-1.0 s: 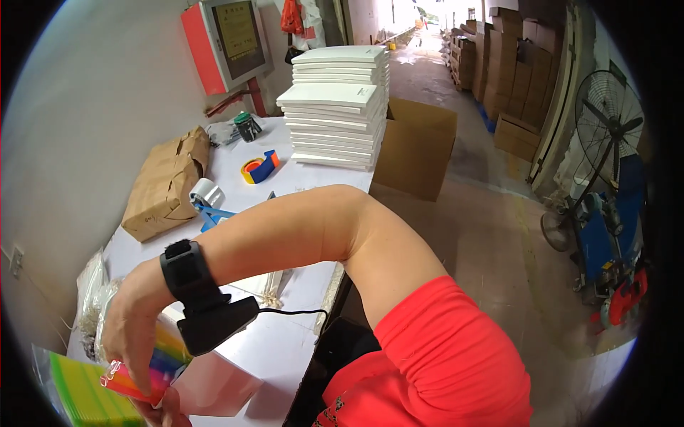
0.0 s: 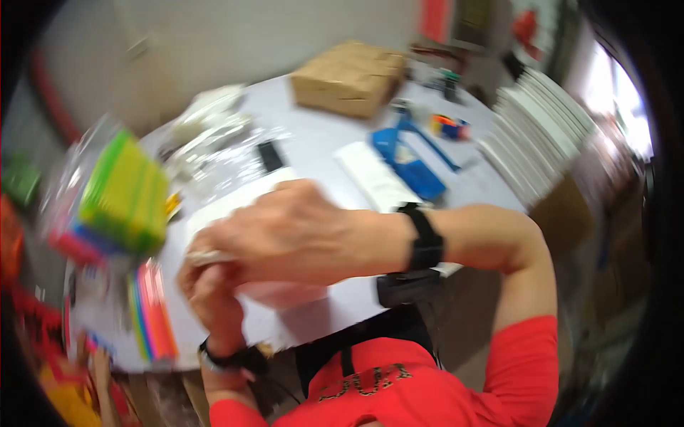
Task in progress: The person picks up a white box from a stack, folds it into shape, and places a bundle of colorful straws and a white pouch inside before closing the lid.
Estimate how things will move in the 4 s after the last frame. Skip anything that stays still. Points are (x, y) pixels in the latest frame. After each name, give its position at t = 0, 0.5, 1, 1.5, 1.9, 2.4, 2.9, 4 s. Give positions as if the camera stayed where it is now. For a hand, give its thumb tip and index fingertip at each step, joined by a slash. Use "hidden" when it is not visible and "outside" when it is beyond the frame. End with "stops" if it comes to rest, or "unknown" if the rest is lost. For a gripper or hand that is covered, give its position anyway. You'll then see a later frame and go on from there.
white cardboard box: (273, 286) (251, 284) (268, 277) (270, 266) (272, 265) (261, 277) (255, 279) (264, 283)
white drawstring pouch: (212, 257) (237, 271) (248, 267) (278, 244) (269, 252) (257, 262) hidden hidden
left hand: (209, 260)/(222, 252) (219, 276)/(221, 270) (234, 278)/(228, 265) (266, 271)/(267, 250) (270, 275)/(265, 257) (226, 273)/(215, 271) (228, 274)/(215, 275) (260, 296)/(255, 279)
right hand: (237, 263)/(222, 239) (269, 270)/(270, 246) (275, 260)/(271, 242) (303, 232)/(278, 227) (274, 242)/(249, 242) (283, 245)/(257, 240) (288, 270)/(259, 257) (284, 280)/(272, 270)

